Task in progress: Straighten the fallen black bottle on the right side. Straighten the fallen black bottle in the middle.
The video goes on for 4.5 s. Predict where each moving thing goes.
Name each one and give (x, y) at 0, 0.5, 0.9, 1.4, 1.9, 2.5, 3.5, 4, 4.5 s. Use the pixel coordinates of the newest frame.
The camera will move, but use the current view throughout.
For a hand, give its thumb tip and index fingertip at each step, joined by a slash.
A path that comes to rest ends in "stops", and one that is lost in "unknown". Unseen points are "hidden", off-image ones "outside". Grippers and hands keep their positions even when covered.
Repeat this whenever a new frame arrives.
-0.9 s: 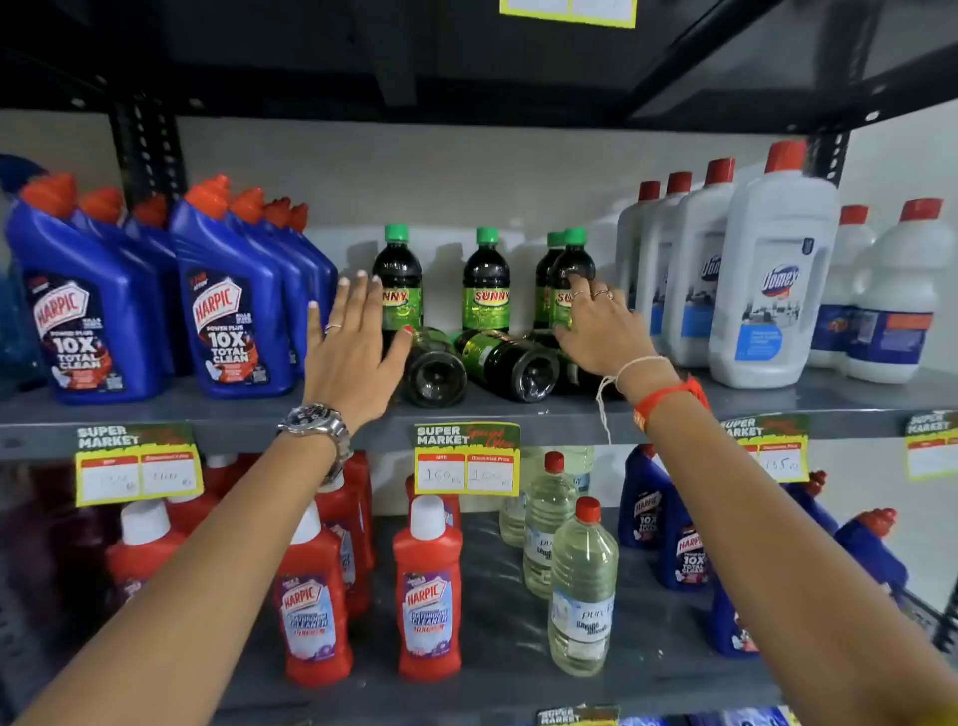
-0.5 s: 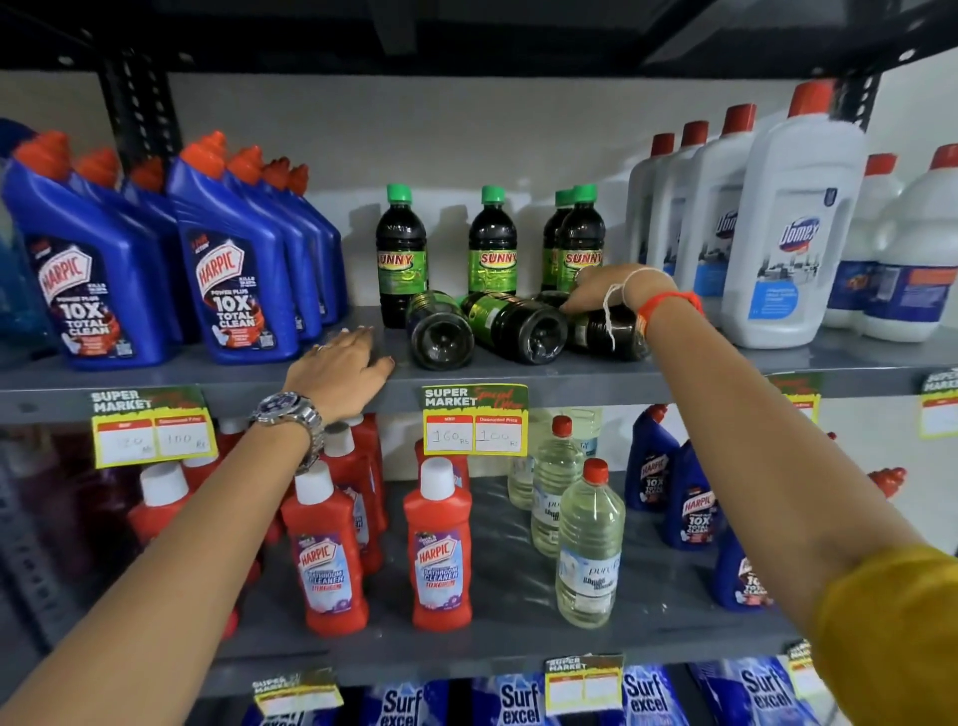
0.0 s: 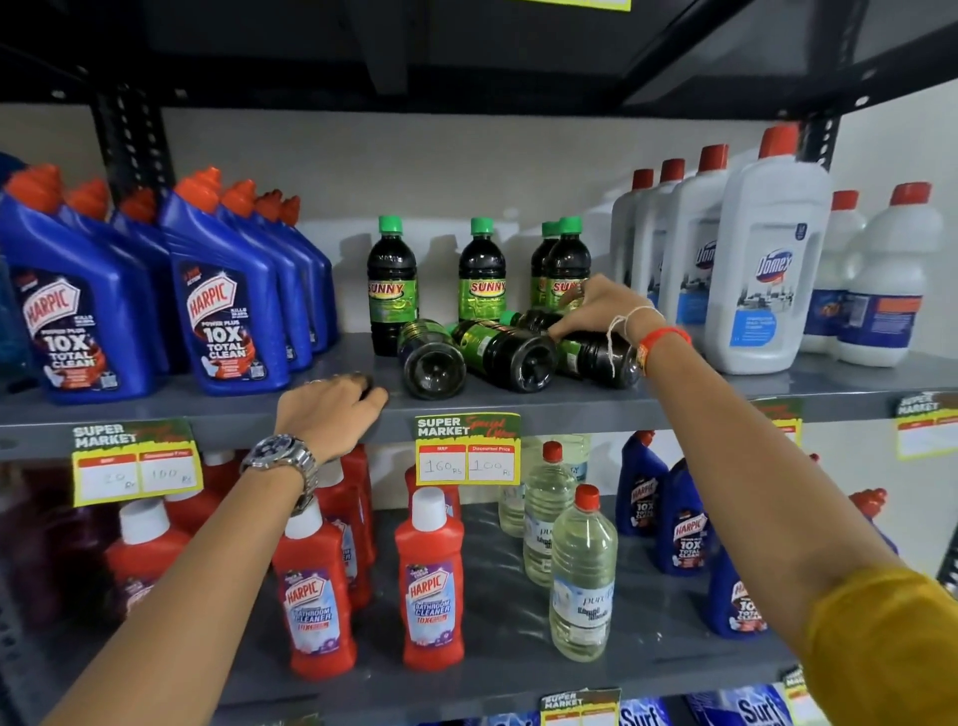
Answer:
black Sunny bottle with green cap: (587, 352) (600, 292) (603, 301) stops
black Sunny bottle with green cap: (503, 355) (503, 355) (503, 355) (503, 355) (503, 355) (503, 355) (490, 328) (498, 304) (498, 303)
right hand: (542, 337)/(573, 315) (576, 287)/(627, 241) (560, 319)/(641, 273) (579, 332)/(618, 300) (581, 332)/(621, 302) (566, 324)/(624, 299) (460, 329)/(508, 309) (473, 319)/(529, 278) (461, 324)/(540, 267)

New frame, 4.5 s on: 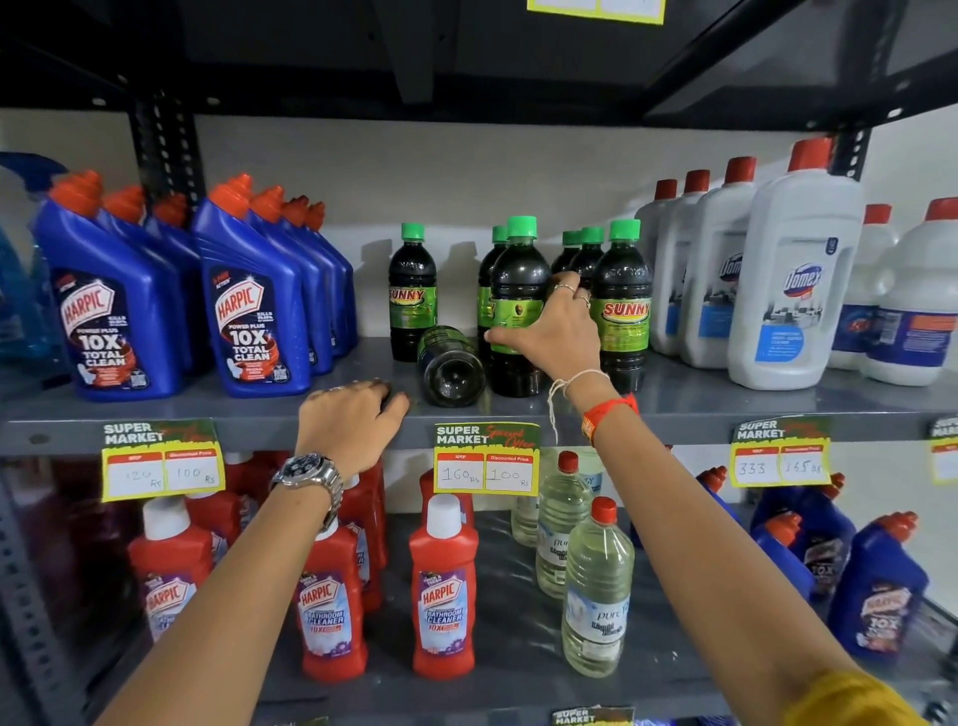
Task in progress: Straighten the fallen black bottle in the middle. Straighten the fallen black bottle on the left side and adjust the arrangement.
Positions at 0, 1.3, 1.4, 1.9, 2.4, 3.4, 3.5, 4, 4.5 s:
black Sunny bottle with green cap: (449, 367) (449, 367) (449, 367) (438, 367) (423, 284) (411, 311) stops
left hand: (398, 389)/(385, 392) (399, 397)/(381, 392) (394, 402)/(374, 391) (392, 406)/(370, 405) (395, 405)/(374, 396) (395, 407)/(373, 393) (394, 408)/(371, 398) (395, 406)/(374, 393) (396, 403)/(364, 363)
right hand: (482, 332)/(562, 277) (453, 313)/(476, 270) (420, 334)/(447, 298) (404, 345)/(428, 324) (389, 286)/(451, 234) (385, 332)/(428, 312) (369, 343)/(441, 305) (373, 346)/(437, 308) (416, 342)/(464, 297)

